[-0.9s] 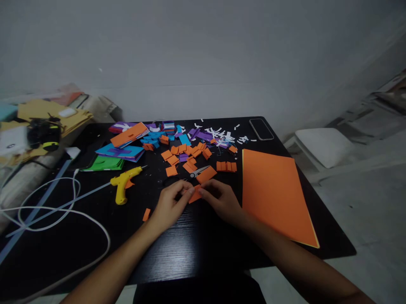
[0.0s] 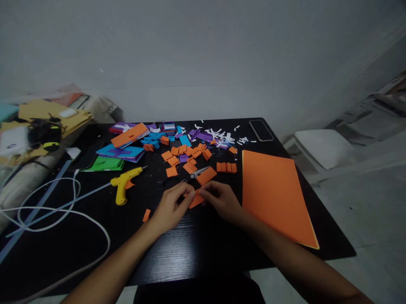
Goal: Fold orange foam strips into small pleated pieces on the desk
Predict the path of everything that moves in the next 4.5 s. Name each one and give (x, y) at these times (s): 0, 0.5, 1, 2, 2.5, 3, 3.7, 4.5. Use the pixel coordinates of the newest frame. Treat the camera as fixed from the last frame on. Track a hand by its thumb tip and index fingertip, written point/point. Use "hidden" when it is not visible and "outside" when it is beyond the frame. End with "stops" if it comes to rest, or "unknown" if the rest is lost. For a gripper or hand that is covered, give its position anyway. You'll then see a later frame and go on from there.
creased orange foam strip: (197, 198) (195, 195) (193, 195) (199, 191) (202, 190) (201, 187) (196, 198) (199, 202)
left hand: (194, 192)/(194, 199) (192, 189)/(191, 197) (190, 187)/(194, 191) (194, 192)/(195, 185) (196, 194)/(199, 188) (197, 194)/(197, 193) stops
right hand: (198, 191)/(198, 194) (196, 193)/(199, 201) (197, 193)/(196, 201) (201, 186)/(200, 186) (205, 181)/(202, 182) (201, 187)/(199, 188) (198, 196)/(198, 187) (200, 193)/(198, 190)

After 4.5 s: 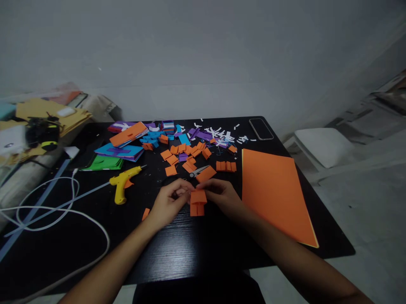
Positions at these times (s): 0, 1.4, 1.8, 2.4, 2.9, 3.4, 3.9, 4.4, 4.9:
creased orange foam strip: (198, 201) (196, 200) (198, 193) (195, 187) (193, 183) (191, 191) (195, 195) (197, 180) (216, 160)
left hand: (191, 192)/(194, 192) (194, 192)/(192, 189) (191, 194)/(193, 191) (192, 190)/(195, 189) (194, 190)/(188, 182) (197, 194)/(196, 192) (191, 184)/(187, 198) (179, 179)/(180, 181) (175, 184)/(174, 185)
right hand: (199, 192)/(198, 189) (204, 197)/(196, 193) (198, 194)/(201, 185) (195, 196)/(199, 184) (197, 193)/(201, 183) (198, 195)/(197, 192) (195, 196)/(197, 193) (201, 184)/(203, 178) (218, 165)/(218, 166)

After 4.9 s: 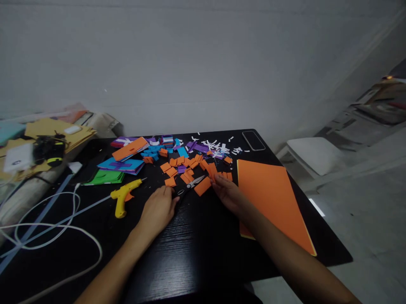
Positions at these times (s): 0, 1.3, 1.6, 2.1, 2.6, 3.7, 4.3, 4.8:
creased orange foam strip: (213, 171) (207, 175) (205, 183) (204, 182) (204, 182) (203, 182) (192, 193) (194, 199)
black-handled scissors: (188, 186) (191, 189) (194, 191) (196, 191) (196, 191) hidden (182, 181) (180, 177)
left hand: (174, 196)/(173, 197) (183, 205)/(174, 206) (181, 205)/(175, 207) (178, 206)/(174, 207) (177, 207)/(175, 209) unknown
right hand: (214, 176)/(215, 177) (211, 181)/(214, 178) (209, 187)/(213, 183) (210, 188)/(213, 183) (210, 187)/(212, 183) (208, 187)/(210, 183) (197, 200)/(199, 198) (198, 204)/(199, 194)

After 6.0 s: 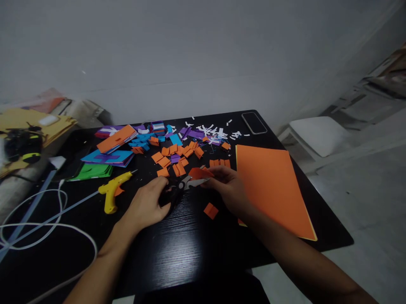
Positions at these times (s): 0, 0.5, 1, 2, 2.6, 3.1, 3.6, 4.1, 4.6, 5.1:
creased orange foam strip: (199, 173) (199, 173) (198, 176) (201, 186) (198, 181) (196, 179) (196, 180) (202, 181) (195, 182) (195, 184)
black-handled scissors: (181, 185) (182, 185) (181, 187) (181, 191) (182, 190) (182, 189) (182, 187) (177, 171) (181, 179) (184, 178)
left hand: (171, 196)/(167, 194) (168, 197)/(167, 195) (169, 197)/(167, 195) (163, 198)/(165, 194) (168, 198)/(167, 198) (169, 197)/(166, 201) (170, 197)/(163, 204) (171, 186)/(165, 188) (168, 189)/(167, 184) (170, 187)/(171, 184)
right hand: (202, 180)/(206, 173) (203, 177)/(205, 174) (203, 179)/(205, 173) (205, 183)/(207, 178) (204, 182)/(206, 178) (203, 182)/(205, 179) (203, 180)/(205, 178) (202, 179)/(203, 176) (196, 187)/(197, 182) (193, 194)/(192, 189)

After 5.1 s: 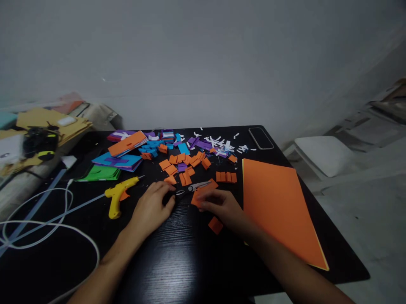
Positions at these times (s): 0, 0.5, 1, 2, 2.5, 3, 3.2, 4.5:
creased orange foam strip: (202, 195) (196, 204) (196, 201) (194, 198) (191, 204) (196, 204) (204, 191) (214, 183)
left hand: (175, 195)/(176, 192) (194, 204)/(196, 199) (191, 202)/(192, 203) (194, 205)/(191, 193) (197, 211)/(194, 193) (194, 206)/(192, 198) (184, 196)/(185, 196) (165, 225)/(161, 232)
right hand: (199, 205)/(198, 200) (196, 210)/(197, 200) (196, 209)/(198, 197) (197, 207)/(198, 208) (198, 205)/(198, 205) (201, 203)/(199, 205) (206, 191)/(208, 190) (216, 179)/(217, 178)

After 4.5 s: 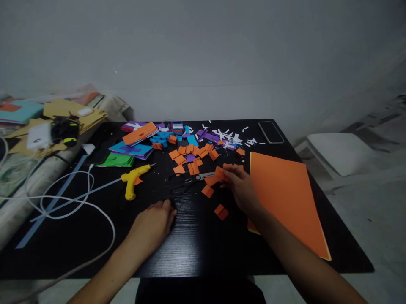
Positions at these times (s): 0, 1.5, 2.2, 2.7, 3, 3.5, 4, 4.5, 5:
creased orange foam strip: (221, 173) (225, 168) (212, 179) (209, 184) (208, 188) (212, 185) stops
yellow hot glue gun: (133, 177) (134, 176) (153, 163) (173, 177) (179, 184) (181, 185) (182, 186) (181, 184) (180, 183)
left hand: (174, 210)/(170, 215) (139, 187)/(125, 200) (161, 179)/(157, 180) (181, 183)/(181, 182) (185, 189)/(185, 184) (186, 190)/(185, 190) (188, 191)/(187, 191) (187, 191)/(186, 189) (185, 188)/(187, 184)
right hand: (223, 170)/(224, 169) (227, 166)/(230, 165) (215, 178)/(219, 173) (212, 183)/(215, 177) (209, 185)/(214, 179) (207, 187)/(212, 181) (207, 187)/(212, 181) (208, 185)/(213, 179) (211, 183)/(215, 178)

